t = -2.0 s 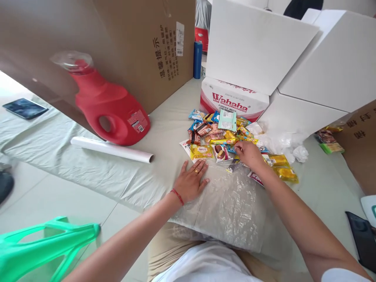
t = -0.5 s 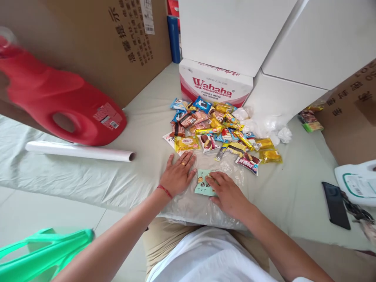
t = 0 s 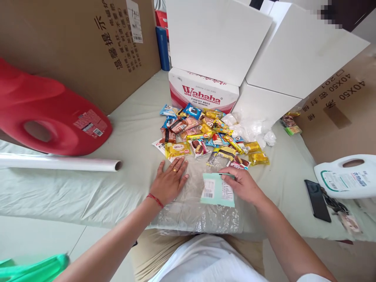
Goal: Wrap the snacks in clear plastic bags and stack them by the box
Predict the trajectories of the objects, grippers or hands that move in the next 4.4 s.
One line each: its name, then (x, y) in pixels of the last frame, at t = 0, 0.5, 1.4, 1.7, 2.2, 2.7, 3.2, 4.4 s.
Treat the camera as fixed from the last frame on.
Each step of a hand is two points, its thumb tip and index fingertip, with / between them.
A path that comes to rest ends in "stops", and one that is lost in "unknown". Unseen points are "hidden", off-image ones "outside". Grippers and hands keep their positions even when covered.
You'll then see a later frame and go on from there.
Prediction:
mint green snack packet: (218, 190) (201, 190) (201, 190) (201, 190) (201, 190) (192, 197) (199, 189) (199, 189)
yellow cake packet: (178, 149) (178, 149) (178, 149) (173, 150) (215, 117) hidden hidden hidden
right hand: (222, 175)/(217, 174) (224, 148)/(223, 150) (210, 142)/(208, 141) (177, 155)/(170, 143) (214, 122)/(218, 113) (186, 195)/(183, 196) (187, 150)/(180, 151) (196, 127)/(194, 130)

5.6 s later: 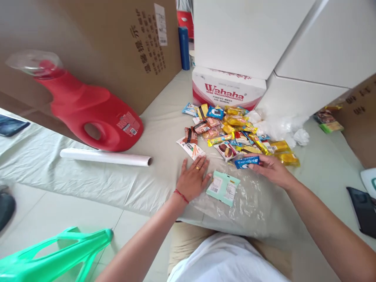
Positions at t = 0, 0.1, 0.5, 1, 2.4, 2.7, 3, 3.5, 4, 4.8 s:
blue snack packet: (247, 161) (250, 173) (222, 186) (220, 187) (224, 185) (223, 185) (224, 184) (224, 182) (218, 183) (218, 184)
clear plastic bag: (229, 197) (230, 199) (227, 197) (226, 195) (220, 187) (221, 188) (227, 187) (225, 182) stops
left hand: (211, 174)/(211, 160) (210, 173)/(211, 160) (208, 173)/(209, 160) (207, 174)/(207, 161) (204, 193)/(204, 188) (202, 209)/(200, 184) (199, 194)/(196, 197) (193, 178)/(191, 187) (181, 176)/(180, 177) (166, 178)/(167, 183)
right hand: (250, 165)/(243, 157) (254, 179)/(245, 170) (233, 199)/(220, 187) (225, 195)/(215, 188) (242, 186)/(226, 189) (234, 180)/(225, 180) (234, 179)/(228, 177) (242, 179)/(241, 180) (223, 196)/(213, 185) (223, 194)/(214, 183)

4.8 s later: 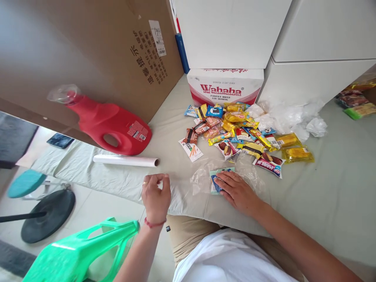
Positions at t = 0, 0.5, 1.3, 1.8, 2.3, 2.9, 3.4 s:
mint green snack packet: (220, 180) (225, 182) (229, 188) (221, 185) (221, 185) (225, 181) (226, 185)
blue snack packet: (219, 182) (225, 175) (227, 180) (221, 180) (222, 180) (226, 178) (225, 181)
clear plastic bag: (224, 180) (222, 178) (226, 184) (228, 185) (227, 186) (233, 183) (230, 186)
left hand: (165, 177)/(168, 181) (216, 185)/(222, 178) (218, 187)/(223, 180) (201, 183)/(200, 169) (201, 185)/(199, 180) (217, 183)/(225, 180) (224, 184)/(214, 179)
right hand: (221, 191)/(212, 181) (233, 175)/(219, 164) (221, 170)/(219, 169) (224, 195)/(213, 193) (224, 196)/(211, 191) (224, 206)/(215, 201) (246, 187)/(248, 184)

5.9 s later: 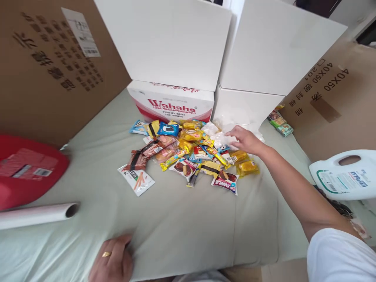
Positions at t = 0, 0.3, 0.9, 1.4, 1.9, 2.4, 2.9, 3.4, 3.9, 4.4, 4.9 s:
clear plastic bag: (224, 141) (224, 139) (201, 183) (190, 194) (188, 191) (194, 193) (198, 193) (194, 198) (190, 197) (191, 199) (187, 202)
left hand: (121, 248)/(130, 241) (118, 254)/(128, 250) (190, 208)/(185, 198) (179, 187)/(179, 189) (175, 188)/(174, 197) (190, 203)/(185, 203) (180, 188)/(183, 190) (179, 186)/(177, 190) (179, 188)/(179, 191) (175, 182)/(174, 185) (171, 178)/(171, 185)
right hand: (229, 143)/(225, 137) (224, 136)/(224, 138) (207, 187)/(207, 185) (207, 182)/(206, 178) (203, 192)/(204, 187) (197, 192)/(197, 184) (206, 193)/(204, 189) (206, 199)/(207, 192) (196, 191)/(195, 190) (207, 192)/(211, 184) (201, 197)/(196, 197)

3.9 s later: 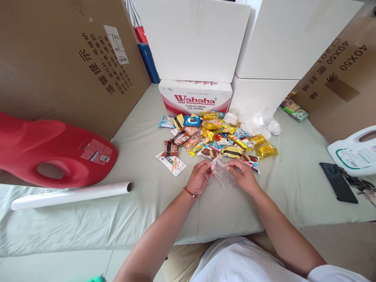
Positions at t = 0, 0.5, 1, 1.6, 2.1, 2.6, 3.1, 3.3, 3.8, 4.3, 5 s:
clear plastic bag: (222, 172) (222, 175) (220, 176) (219, 180) (220, 178) (215, 179) (211, 166) (222, 177) (222, 185) (220, 179) (220, 187)
left hand: (213, 163)/(212, 168) (208, 159)/(205, 165) (204, 157)/(203, 165) (205, 158)/(204, 165) (206, 159)/(205, 167) (210, 162)/(210, 167) (193, 155)/(191, 158) (191, 154)/(187, 158) (196, 156)/(192, 158) (194, 155)/(191, 159) (212, 162)/(201, 157)
right hand: (226, 167)/(225, 167) (234, 169)/(235, 164) (231, 171)/(227, 172) (245, 155)/(242, 156) (232, 160)/(233, 161) (215, 163)/(207, 164) (231, 176)/(221, 175) (240, 206)/(230, 203) (236, 153)/(234, 155) (223, 157)/(224, 158) (216, 169)/(206, 168)

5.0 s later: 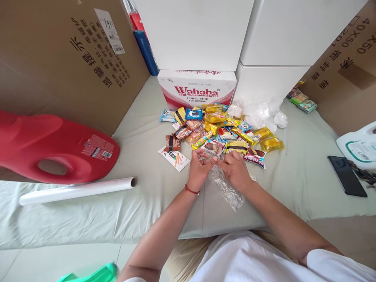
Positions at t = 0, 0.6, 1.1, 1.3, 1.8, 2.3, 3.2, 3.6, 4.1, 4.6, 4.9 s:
clear plastic bag: (224, 182) (229, 179) (223, 172) (222, 172) (222, 177) (225, 201) (229, 198) (223, 199) (222, 202) (224, 199) (224, 199)
yellow wafer packet with dark stripe: (236, 147) (236, 147) (236, 147) (236, 147) (236, 147) (236, 147) (236, 147) (236, 147) (236, 147) (235, 147) (253, 147)
left hand: (216, 156)/(205, 151) (215, 157)/(215, 162) (217, 161)/(214, 162) (205, 159)/(201, 163) (188, 164)/(188, 165) (180, 178)/(181, 179) (199, 194)/(202, 179) (189, 180)/(194, 178) (204, 185)/(201, 170) (200, 180)/(200, 168) (201, 179)/(201, 166)
right hand: (220, 163)/(210, 162) (215, 177)/(208, 177) (229, 156)/(225, 156) (239, 157)/(234, 160) (252, 159)/(249, 162) (251, 166)/(249, 169) (246, 159)/(243, 159) (215, 207)/(207, 203) (231, 192)/(227, 175) (239, 153)/(235, 144) (250, 154)/(250, 143)

